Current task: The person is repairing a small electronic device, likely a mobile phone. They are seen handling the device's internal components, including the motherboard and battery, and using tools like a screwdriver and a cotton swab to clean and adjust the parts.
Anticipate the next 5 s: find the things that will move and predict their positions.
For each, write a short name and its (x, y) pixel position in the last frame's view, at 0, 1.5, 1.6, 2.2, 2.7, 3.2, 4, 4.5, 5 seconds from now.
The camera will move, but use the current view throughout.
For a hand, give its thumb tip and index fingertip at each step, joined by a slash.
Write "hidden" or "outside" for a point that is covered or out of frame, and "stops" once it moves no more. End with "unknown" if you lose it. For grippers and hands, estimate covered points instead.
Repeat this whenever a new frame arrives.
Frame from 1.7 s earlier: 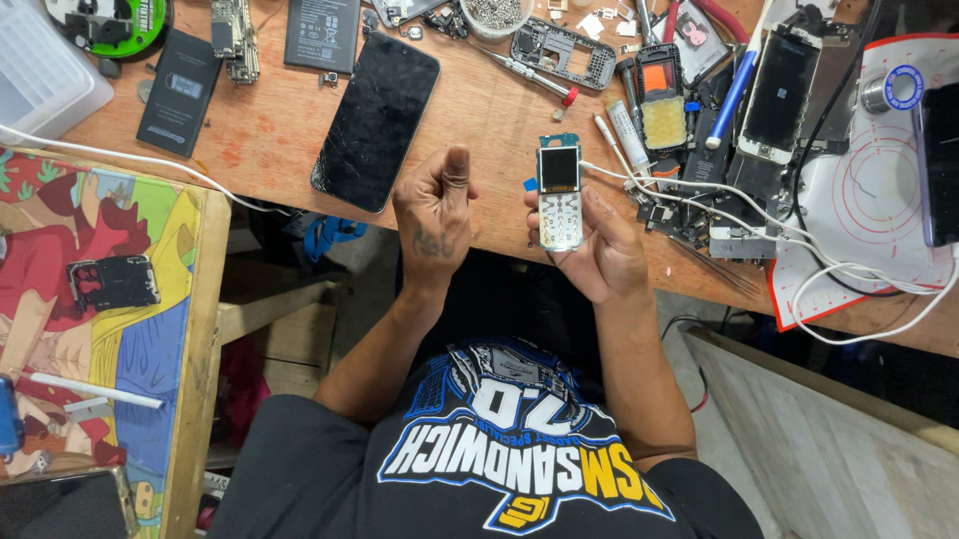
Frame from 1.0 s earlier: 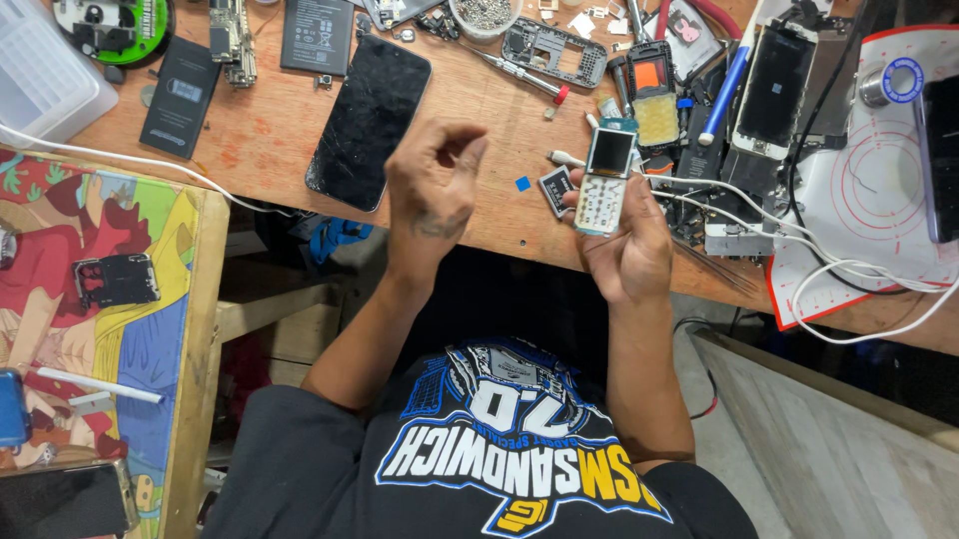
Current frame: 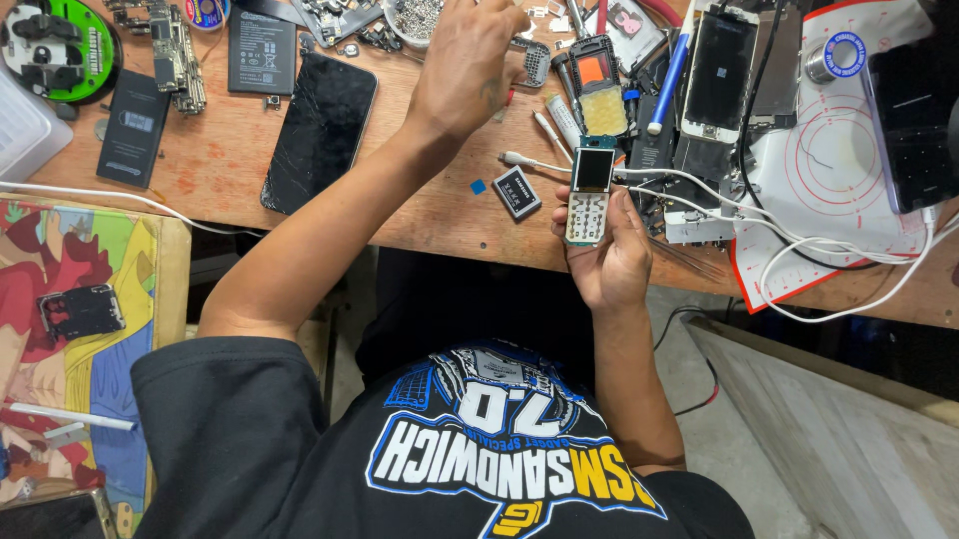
phone motherboard with screen and keypad contacts: (590, 192) (607, 186) (608, 185) (568, 196) (564, 203) (537, 200) (496, 199) (482, 204) (483, 198)
black phone front housing with yellow keypad: (598, 88) (513, 108) (509, 119) (476, 168) (472, 177) (454, 197) (469, 206) (470, 206) (473, 198)
left hand: (520, 61)/(522, 26) (487, 62)/(485, 48) (481, 73)/(479, 60) (447, 123)/(452, 111) (439, 140)/(459, 109) (445, 190)/(452, 134) (467, 203)/(474, 152) (469, 205)/(475, 151) (471, 204)/(481, 162)
right hand: (624, 196)/(593, 183) (639, 196)/(605, 176) (638, 196)/(606, 174) (600, 207)/(568, 179) (594, 212)/(561, 186) (567, 208)/(539, 185) (505, 219)/(506, 196) (481, 233)/(492, 202) (471, 241)/(493, 202)

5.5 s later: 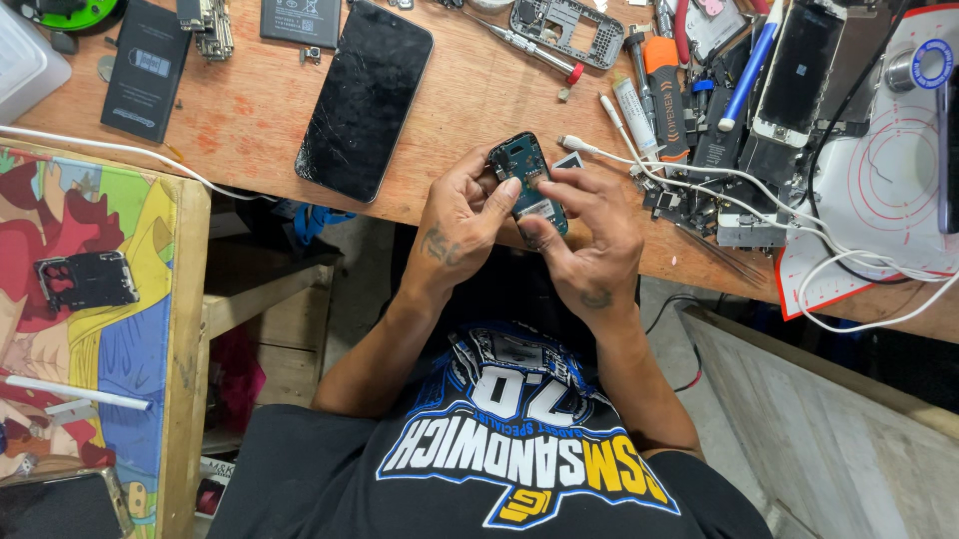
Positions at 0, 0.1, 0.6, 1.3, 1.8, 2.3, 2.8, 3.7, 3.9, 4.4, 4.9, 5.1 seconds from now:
phone motherboard with screen and keypad contacts: (529, 186) (528, 191) (533, 209) (531, 222) (527, 225) (531, 225) (518, 163) (563, 149) (557, 155) (548, 176) (541, 199) (544, 201)
black phone front housing with yellow keypad: (524, 186) (524, 191) (530, 209) (529, 222) (526, 225) (530, 225) (516, 163) (477, 154) stops
left hand: (518, 181)/(529, 151) (518, 184)/(528, 158) (526, 195)/(539, 173) (533, 198)/(539, 186) (539, 194)/(538, 197) (543, 188)/(542, 191) (506, 155)/(498, 90) (475, 148)/(431, 80) (478, 139)/(461, 94) (516, 139)/(517, 144) (525, 166)/(525, 171) (532, 171)/(526, 178)
right hand: (526, 220)/(551, 183) (541, 209)/(561, 177) (551, 190)/(556, 179) (550, 199)/(556, 194) (553, 197)/(557, 199) (558, 191)/(561, 194) (512, 219)/(546, 169) (605, 181)/(568, 154) (603, 182)/(559, 163) (592, 200)/(549, 184) (571, 189)/(556, 172) (568, 186)/(566, 159)

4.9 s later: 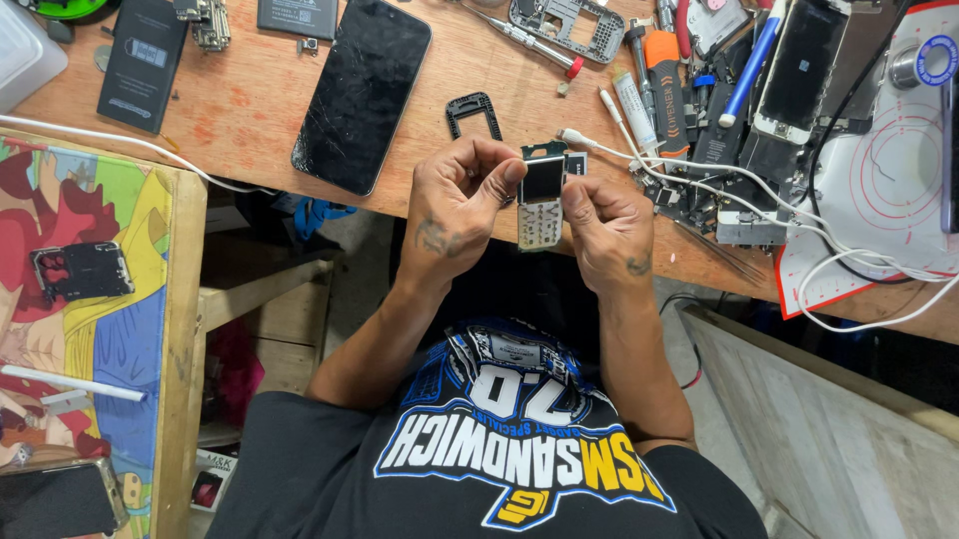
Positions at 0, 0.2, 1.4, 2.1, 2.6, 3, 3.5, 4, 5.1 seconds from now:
phone motherboard with screen and keypad contacts: (541, 198) (543, 199) (555, 199) (559, 197) (559, 192) (557, 207) stops
left hand: (525, 164)/(525, 169) (532, 170)/(525, 176) (550, 203)/(547, 131) (540, 199)/(536, 156) (536, 196)/(531, 188) (542, 205)/(534, 195) (530, 210)/(528, 203) (521, 217)/(533, 206) (546, 216)/(548, 198)
right hand: (571, 188)/(556, 171) (568, 185)/(566, 158) (560, 215)/(558, 139) (548, 212)/(573, 165) (539, 214)/(566, 174) (559, 208)/(577, 170) (546, 217)/(564, 203) (549, 220)/(563, 201) (578, 211)/(577, 193)

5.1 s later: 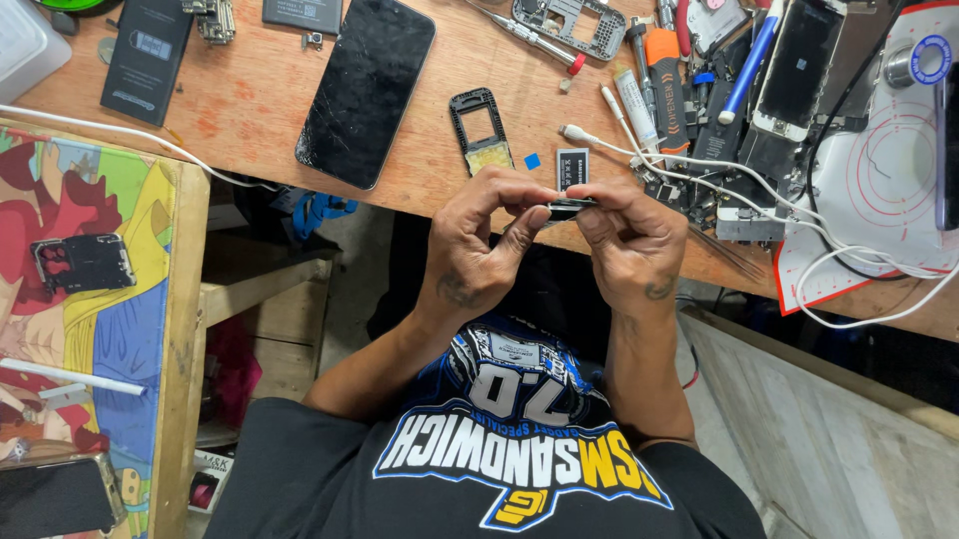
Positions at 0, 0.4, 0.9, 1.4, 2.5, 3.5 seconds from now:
right hand: (581, 210)/(580, 192) (563, 213)/(570, 186) (561, 213)/(573, 194) (559, 214)/(569, 202) (570, 216)/(603, 172) (571, 218)/(603, 185)

